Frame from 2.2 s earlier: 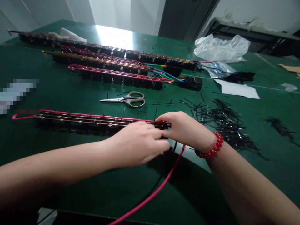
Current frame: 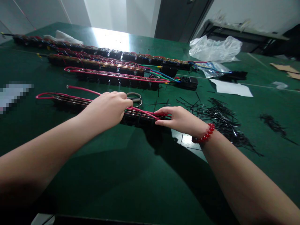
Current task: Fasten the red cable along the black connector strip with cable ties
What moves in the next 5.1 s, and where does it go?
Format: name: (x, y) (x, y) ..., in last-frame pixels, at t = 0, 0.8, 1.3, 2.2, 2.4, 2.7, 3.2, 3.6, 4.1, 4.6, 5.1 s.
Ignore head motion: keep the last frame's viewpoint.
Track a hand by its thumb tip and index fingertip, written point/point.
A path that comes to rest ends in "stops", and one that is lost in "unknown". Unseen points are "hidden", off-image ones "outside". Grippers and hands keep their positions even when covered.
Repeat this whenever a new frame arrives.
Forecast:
black connector strip: (109, 112) (103, 111) (102, 111) (101, 111) (100, 111) (98, 111) (101, 113) (100, 112) (101, 112) (103, 112) (101, 110)
red cable: (130, 108) (122, 112) (122, 115) (117, 111) (115, 110) (115, 102) (108, 108) (111, 125) (101, 117) (104, 116) (101, 114)
left hand: (126, 106)/(131, 107) (143, 118)/(141, 117) (143, 120)/(144, 115) (143, 117)/(140, 119) (144, 118)/(141, 120) (139, 113)/(142, 114) (141, 122)/(141, 124) (132, 123)/(131, 125) (146, 124)/(142, 115) (145, 119)/(141, 114) (141, 115)/(137, 111)
right hand: (156, 123)/(153, 116) (153, 125)/(154, 118) (151, 125)/(153, 119) (151, 128)/(151, 119) (151, 129)/(151, 120) (151, 127)/(151, 120) (151, 131)/(151, 121) (151, 130)/(151, 121) (150, 127)/(152, 122) (147, 124)/(149, 118) (152, 124)/(149, 113)

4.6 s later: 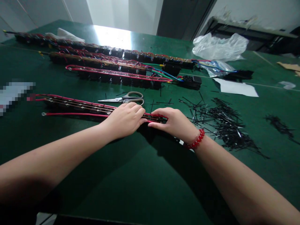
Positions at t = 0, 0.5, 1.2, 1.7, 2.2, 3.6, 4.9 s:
black connector strip: (103, 111) (101, 109) (99, 108) (92, 110) (86, 122) (93, 115) (88, 111)
red cable: (104, 116) (101, 114) (100, 113) (92, 117) (84, 129) (92, 122) (89, 118)
left hand: (146, 119)/(142, 114) (142, 115)/(138, 111) (143, 113)/(139, 109) (141, 116)/(136, 112) (135, 128)/(131, 123) (134, 129)/(135, 120) (128, 120)/(133, 110)
right hand: (148, 124)/(150, 118) (153, 125)/(151, 113) (152, 120)/(149, 111) (147, 121)/(147, 114) (143, 133)/(142, 123) (150, 134)/(147, 123) (181, 111)/(178, 108)

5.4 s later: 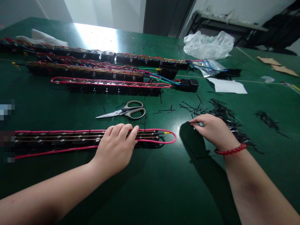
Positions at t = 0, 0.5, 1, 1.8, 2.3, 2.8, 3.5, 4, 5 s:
black connector strip: (87, 139) (85, 139) (86, 139) (90, 140) (91, 140) (91, 140) (91, 140) (90, 138) (94, 137)
black cable tie: (193, 123) (187, 117) (154, 128) (152, 129) (146, 133) (146, 135) (144, 139) (142, 140) (142, 142)
left hand: (134, 139)/(138, 126) (134, 139)/(138, 126) (135, 139)/(138, 125) (137, 141)/(139, 127) (134, 143)/(144, 132) (141, 149)/(142, 150) (140, 154)/(146, 151) (140, 151)/(142, 150) (139, 151)/(143, 148)
right hand: (193, 123)/(189, 123) (199, 110)/(200, 108) (157, 121)/(159, 118) (150, 126)/(154, 122) (148, 130)/(147, 131) (149, 130)/(146, 131) (147, 133)/(144, 134) (145, 135)/(143, 136) (145, 140)/(143, 134)

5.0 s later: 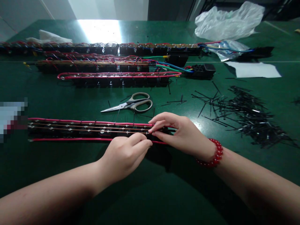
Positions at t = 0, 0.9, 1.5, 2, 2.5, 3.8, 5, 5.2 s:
left hand: (147, 146)/(151, 143) (153, 145)/(153, 147) (152, 144)/(153, 144) (152, 144)/(153, 146) (152, 144)/(151, 145) (148, 139)/(148, 135) (144, 146)/(149, 144) (143, 147)/(149, 145)
right hand: (152, 134)/(150, 128) (154, 137)/(158, 139) (154, 139)/(162, 145) (154, 139)/(166, 144) (154, 141)/(163, 151) (152, 139)/(157, 146) (152, 142)/(156, 149) (152, 143)/(155, 150)

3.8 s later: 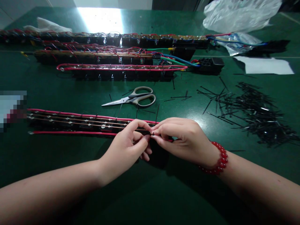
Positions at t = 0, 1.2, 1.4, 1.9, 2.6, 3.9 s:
black connector strip: (97, 124) (97, 124) (98, 124) (97, 124) (99, 118) (99, 126)
red cable: (99, 133) (99, 133) (100, 133) (100, 132) (103, 126) (99, 134)
black cable tie: (152, 133) (152, 134) (153, 135) (152, 136) (159, 124) hidden
left hand: (151, 135)/(151, 130) (147, 141)/(152, 140) (145, 142)/(152, 141) (147, 142)/(154, 144) (151, 150)/(155, 148) (145, 130)/(147, 118)
right hand: (155, 135)/(160, 142) (155, 138)/(159, 145) (156, 139)/(159, 146) (157, 138)/(157, 145) (161, 125)/(157, 110) (163, 140)/(156, 123)

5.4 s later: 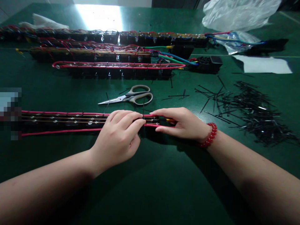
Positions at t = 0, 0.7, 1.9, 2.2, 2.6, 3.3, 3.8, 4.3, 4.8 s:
left hand: (137, 130)/(145, 122) (137, 130)/(146, 126) (143, 127)/(145, 124) (143, 127)/(142, 127) (141, 129)/(139, 130) (142, 131)/(141, 135) (143, 130)/(141, 135) (143, 135)/(142, 138) (146, 138)/(146, 137)

